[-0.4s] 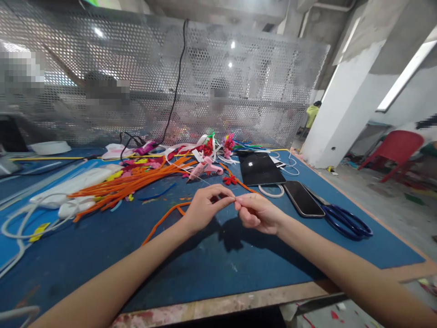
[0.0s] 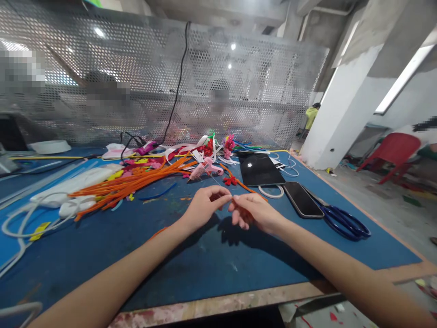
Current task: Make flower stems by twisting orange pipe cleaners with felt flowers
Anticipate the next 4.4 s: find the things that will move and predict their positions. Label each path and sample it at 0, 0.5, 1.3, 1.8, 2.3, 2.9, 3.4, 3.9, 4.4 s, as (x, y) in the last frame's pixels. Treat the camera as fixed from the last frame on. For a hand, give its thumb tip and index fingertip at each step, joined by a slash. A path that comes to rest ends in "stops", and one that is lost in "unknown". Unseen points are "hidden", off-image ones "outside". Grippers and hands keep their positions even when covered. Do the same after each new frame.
orange pipe cleaner: (232, 197) (236, 202) (196, 224) (172, 245) (236, 261) (259, 182) (224, 213) (204, 250) (223, 171)
thin metal wire: (213, 181) (214, 187) (192, 190) (176, 192) (183, 209) (178, 234) (186, 201) (178, 204) (182, 197)
left hand: (233, 197)/(232, 202) (237, 201)/(232, 210) (232, 198)/(236, 203) (232, 216)/(228, 216) (234, 220)/(229, 223) (225, 213)/(237, 219) (234, 202)/(233, 210) (233, 213)/(234, 212) (234, 208)/(233, 207)
right hand: (234, 198)/(232, 213) (238, 206)/(242, 216) (242, 201)/(246, 208) (235, 217)/(241, 221) (234, 220)/(241, 222) (235, 214)/(247, 216) (237, 206)/(240, 219) (236, 209)/(241, 219) (236, 210)/(240, 221)

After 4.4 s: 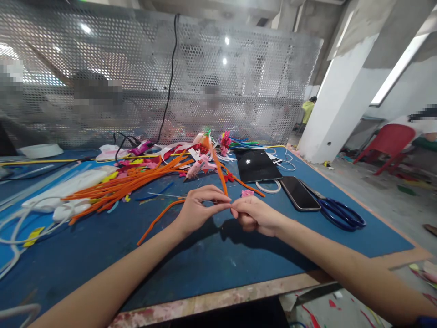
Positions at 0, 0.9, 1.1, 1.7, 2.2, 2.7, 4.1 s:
orange pipe cleaner: (218, 169) (196, 258) (189, 199) (224, 188) (227, 211) (224, 195) (225, 177)
thin metal wire: (178, 197) (175, 200) (169, 194) (176, 196) (181, 200) (170, 222) (195, 220)
left hand: (230, 205)/(230, 205) (228, 210)/(231, 209) (230, 211)/(226, 209) (230, 207)/(231, 204) (229, 205)/(232, 205) (225, 210)/(232, 211) (227, 217)/(233, 209)
right hand: (232, 208)/(237, 218) (233, 207)/(238, 217) (232, 208)/(237, 217) (233, 205)/(237, 216) (234, 202)/(238, 215) (232, 207)/(238, 218) (231, 213)/(229, 221)

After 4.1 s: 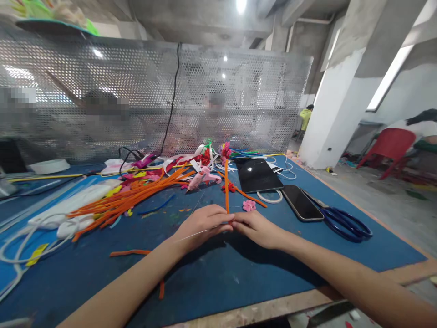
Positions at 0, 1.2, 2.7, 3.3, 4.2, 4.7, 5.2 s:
orange pipe cleaner: (227, 189) (217, 258) (213, 271) (219, 194) (223, 188) (212, 190) (213, 240)
thin metal wire: (198, 233) (188, 230) (194, 225) (179, 210) (192, 198) (189, 205) (190, 205)
left hand: (231, 230)/(235, 221) (229, 229)/(230, 231) (228, 228)/(232, 228) (228, 219)/(231, 215) (230, 216)/(225, 217) (231, 217)/(233, 217) (229, 216)/(236, 215)
right hand: (234, 225)/(232, 234) (234, 225)/(232, 234) (235, 223)/(234, 234) (233, 220)/(234, 231) (235, 222)/(235, 232) (235, 220)/(233, 229) (239, 215)/(237, 225)

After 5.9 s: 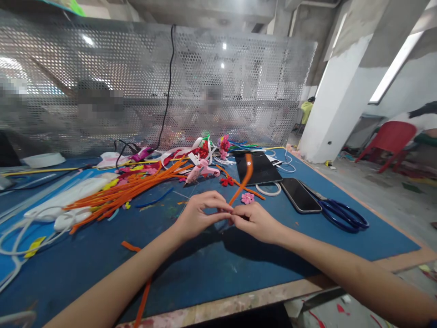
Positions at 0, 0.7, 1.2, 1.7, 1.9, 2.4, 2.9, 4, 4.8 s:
orange pipe cleaner: (244, 182) (223, 209) (224, 191) (220, 216) (211, 225) (230, 202) (221, 193) (248, 191) (209, 190)
thin metal wire: (188, 198) (184, 202) (188, 191) (185, 192) (189, 193) (185, 191) (189, 194) (196, 190) (184, 187)
left hand: (231, 215)/(232, 213) (225, 209)/(233, 209) (232, 210)/(225, 213) (228, 206)/(230, 211) (226, 204)/(234, 205) (227, 215)/(226, 216) (230, 213)/(233, 212) (232, 216)/(226, 214) (210, 190)/(204, 186)
right hand: (234, 218)/(234, 229) (237, 211)/(234, 220) (234, 218)/(234, 229) (236, 211)/(236, 220) (239, 206)/(237, 215) (236, 219)/(236, 229) (232, 216)/(234, 227) (229, 224)/(230, 235) (251, 199)/(249, 204)

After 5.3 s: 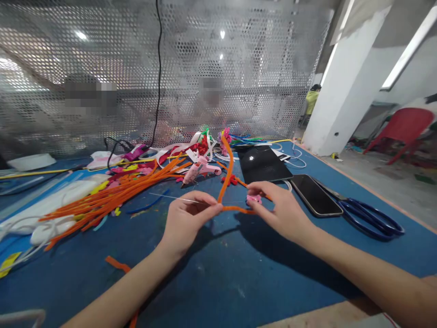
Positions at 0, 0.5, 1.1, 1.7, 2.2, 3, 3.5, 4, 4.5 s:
orange pipe cleaner: (223, 193) (239, 216) (233, 245) (246, 284) (218, 196) (243, 218) (231, 228) (244, 255) (241, 224)
thin metal wire: (181, 199) (196, 228) (198, 211) (194, 234) (186, 227) (186, 224) (198, 232) (174, 241) hidden
left hand: (223, 208)/(215, 205) (235, 219)/(241, 217) (238, 223)/(243, 217) (235, 237)/(242, 238) (235, 224)/(234, 227) (239, 218)/(241, 221) (236, 231)/(246, 229) (239, 240)/(240, 240) (237, 222)/(237, 225)
right hand: (249, 205)/(245, 198) (243, 221)/(239, 226) (248, 219)/(254, 235) (240, 230)/(239, 241) (245, 229)/(245, 237) (250, 221)/(248, 231) (252, 226)/(243, 230) (247, 236)/(239, 243) (245, 224)/(241, 234)

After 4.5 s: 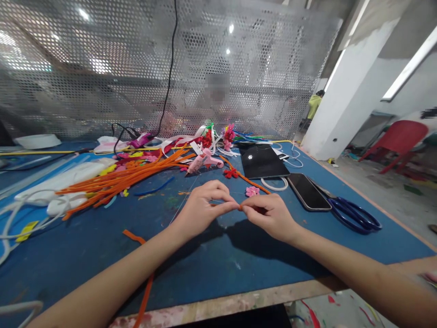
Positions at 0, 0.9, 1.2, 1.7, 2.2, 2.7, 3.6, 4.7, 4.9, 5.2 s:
orange pipe cleaner: (241, 208) (225, 189) (229, 184) (229, 186) (226, 219) (259, 221) (218, 224) (248, 191) (242, 182) (241, 181)
thin metal wire: hidden hidden hidden hidden hidden (204, 227) (206, 202) (208, 185) (208, 178) (212, 180)
left hand: (238, 205)/(238, 208) (237, 212)/(230, 211) (237, 206)/(225, 201) (237, 212)/(241, 208) (234, 204)/(243, 204) (237, 220)/(241, 224) (236, 203)/(241, 205) (240, 211)/(230, 210) (241, 206)/(227, 199) (242, 206)/(239, 204)
right hand: (245, 208)/(240, 216) (243, 213)/(240, 221) (243, 213)/(242, 222) (242, 212)/(239, 219) (248, 204)/(241, 209) (238, 217)/(239, 226) (248, 203)/(244, 211) (242, 215)/(243, 222) (238, 210)/(240, 219) (237, 211)/(239, 220)

